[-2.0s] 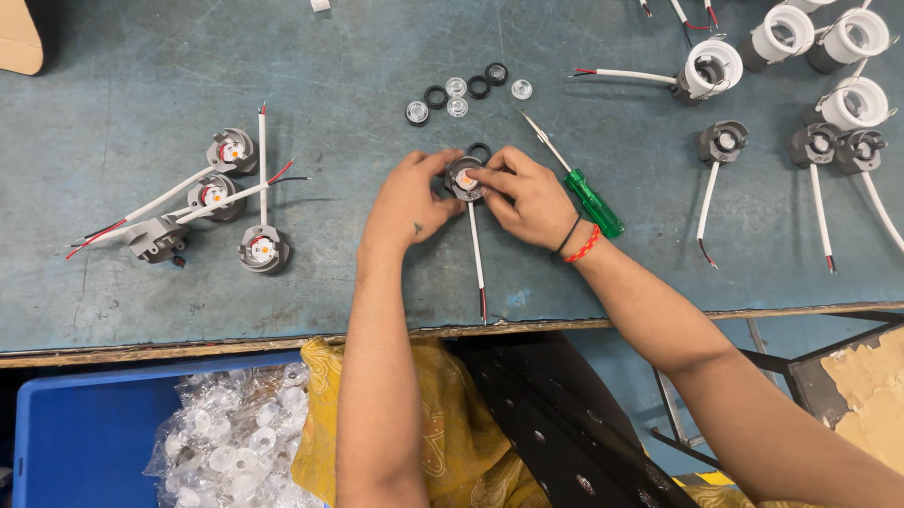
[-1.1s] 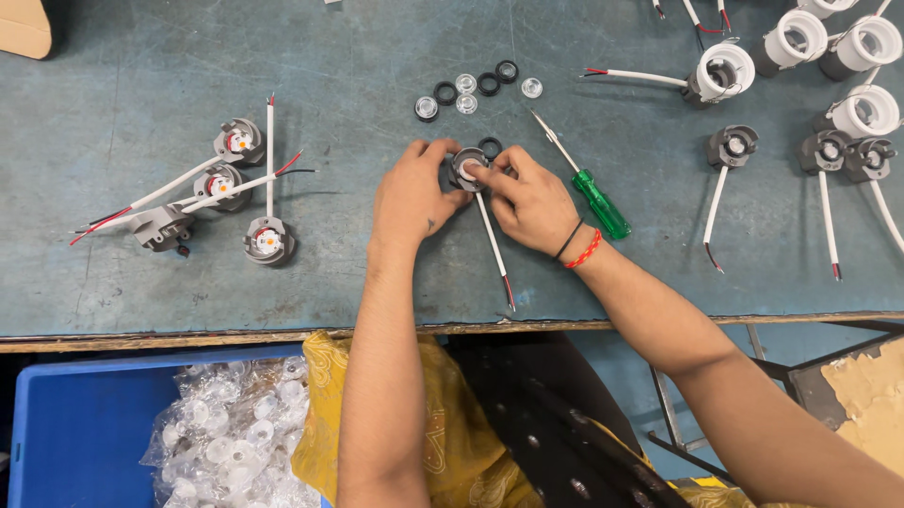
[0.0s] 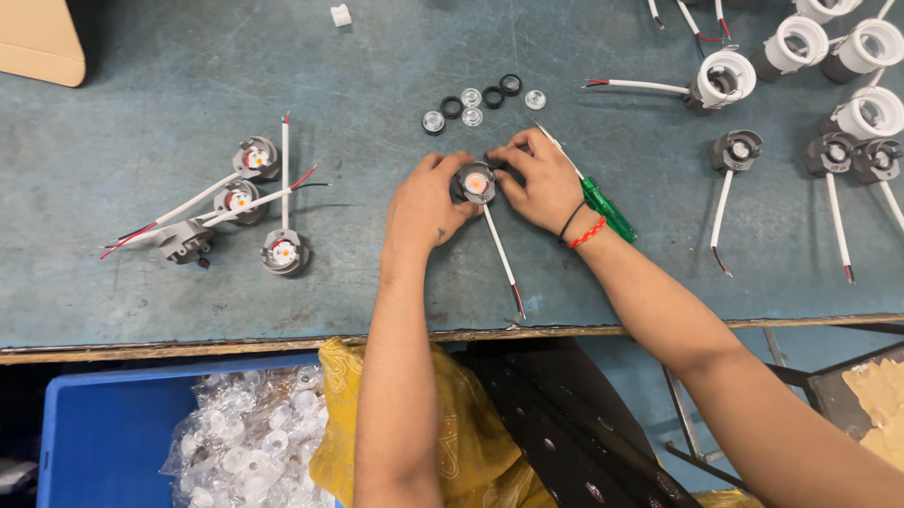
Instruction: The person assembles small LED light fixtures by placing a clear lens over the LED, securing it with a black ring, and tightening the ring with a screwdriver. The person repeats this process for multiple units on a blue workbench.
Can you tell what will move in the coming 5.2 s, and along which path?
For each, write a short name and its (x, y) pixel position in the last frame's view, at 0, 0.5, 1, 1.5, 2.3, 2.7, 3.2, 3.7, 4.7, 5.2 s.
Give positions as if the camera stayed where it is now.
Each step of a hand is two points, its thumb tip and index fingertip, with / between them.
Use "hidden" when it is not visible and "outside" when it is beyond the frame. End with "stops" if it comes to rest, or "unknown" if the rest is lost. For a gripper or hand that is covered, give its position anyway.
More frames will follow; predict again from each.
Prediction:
black plastic ring: (496, 159) (517, 151) (506, 171) (505, 168) (509, 175) (512, 179) (510, 179) (513, 167) (510, 163) (505, 166)
left hand: (478, 212)/(468, 158) (478, 211)/(468, 162) (465, 182)/(455, 166) (468, 181)/(456, 170) (471, 178)/(453, 168) (472, 182)/(452, 167) (446, 192)/(452, 158) (467, 221)/(464, 162) (474, 214)/(462, 156) (472, 214)/(462, 157)
right hand: (499, 174)/(495, 156) (515, 169)/(516, 160) (510, 185)/(508, 177) (509, 183)/(508, 175) (514, 181)/(508, 174) (515, 179)/(508, 163) (506, 192)/(508, 160) (515, 186)/(516, 166) (506, 182)/(510, 171) (510, 178)/(506, 167)

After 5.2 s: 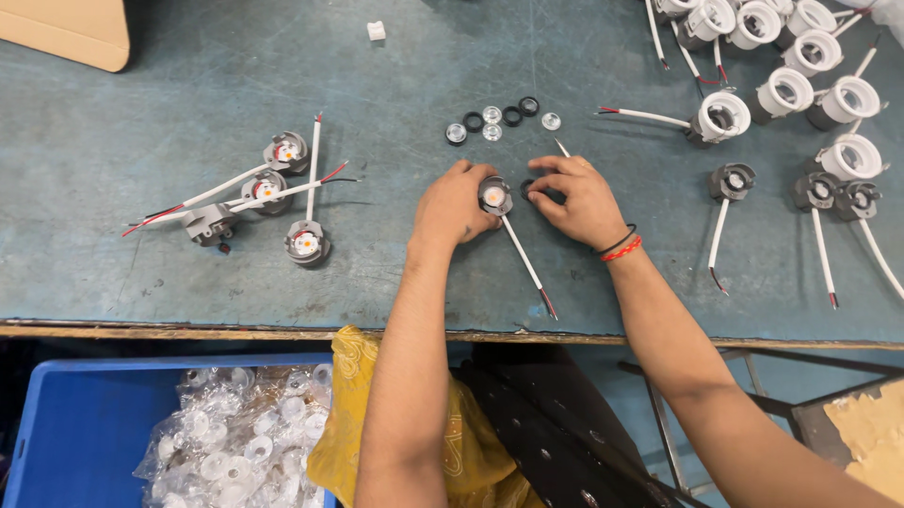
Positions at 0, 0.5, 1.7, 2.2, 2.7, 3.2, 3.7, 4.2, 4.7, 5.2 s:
black plastic ring: (531, 188) (543, 196) (494, 195) stops
right hand: (534, 198)/(532, 188) (545, 212)/(541, 193) (509, 202)/(499, 185) (502, 206)/(502, 189) (505, 204)/(493, 187) (504, 206)/(502, 184) (497, 206)/(501, 188) (503, 204)/(500, 189) (506, 201)/(493, 190) (503, 202)/(501, 183)

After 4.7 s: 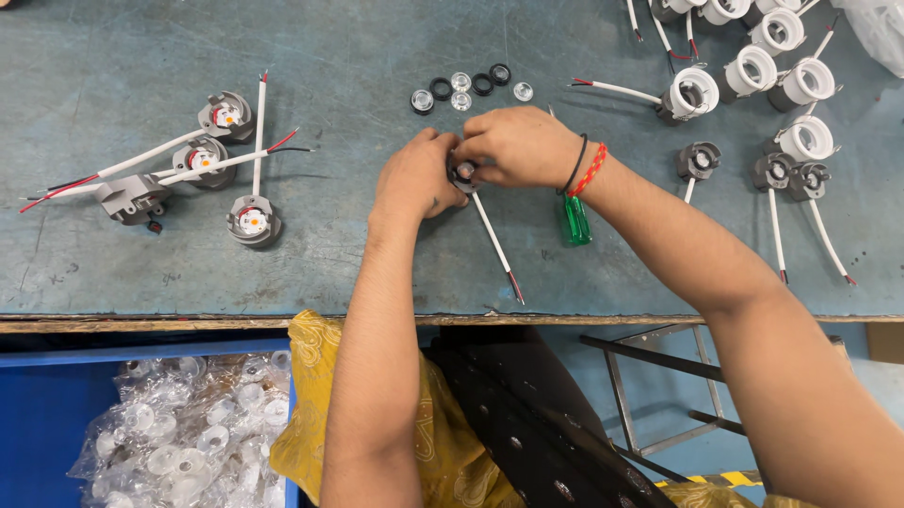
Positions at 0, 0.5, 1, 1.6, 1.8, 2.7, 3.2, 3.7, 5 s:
gray LED housing with white cable: (463, 172) (463, 171) (462, 172) (461, 173) (461, 171) (459, 168) (458, 170) (455, 169) (458, 117)
black plastic ring: (463, 171) (464, 170) (463, 171) (462, 172) (463, 170) (460, 167) (462, 170) (456, 167) (467, 118)
green-handled screwdriver: (566, 178) (566, 178) (566, 178) (566, 178) (566, 178) (566, 178) (566, 178) (566, 178) (527, 193)
left hand: (461, 205)/(457, 153) (462, 206)/(455, 152) (462, 206)/(455, 151) (459, 210)/(454, 152) (459, 210)/(454, 151) (460, 202)/(454, 149) (458, 206)/(450, 150) (458, 206)/(449, 152) (468, 157)/(472, 84)
right hand: (474, 176)/(460, 164) (471, 177)/(469, 156) (472, 180)/(477, 163) (471, 180)/(477, 167) (472, 181)/(470, 169) (464, 172)/(470, 158) (474, 168)/(469, 158) (467, 174)/(471, 164) (517, 212)/(497, 195)

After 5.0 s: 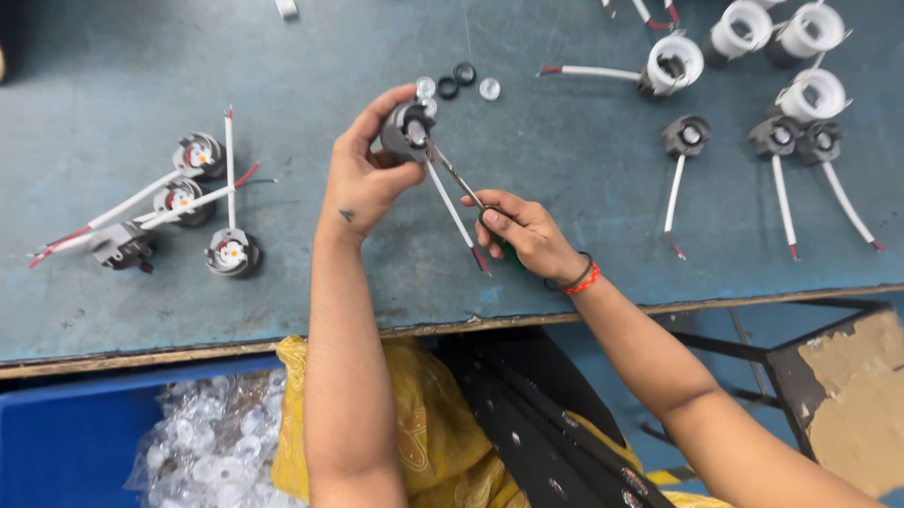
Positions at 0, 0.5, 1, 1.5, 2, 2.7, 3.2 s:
gray LED housing with white cable: (405, 131) (411, 131) (409, 130) (417, 98) (381, 92) (404, 108) (399, 106)
black plastic ring: (415, 131) (422, 132) (420, 125) (409, 111) (396, 94) (417, 110) hidden
green-handled screwdriver: (480, 206) (484, 208) (487, 199) (486, 177) (504, 138) (475, 183) (470, 181)
left hand: (422, 171)/(416, 94) (423, 171)/(404, 69) (435, 168)/(406, 73) (430, 153)/(406, 63) (405, 137)/(377, 53) (414, 144)/(395, 70) (418, 143)/(391, 67)
right hand: (493, 216)/(473, 200) (485, 222)/(470, 201) (488, 205)/(466, 196) (484, 182)/(473, 208) (495, 155)/(475, 184) (465, 183)/(462, 207) (460, 179)/(459, 204)

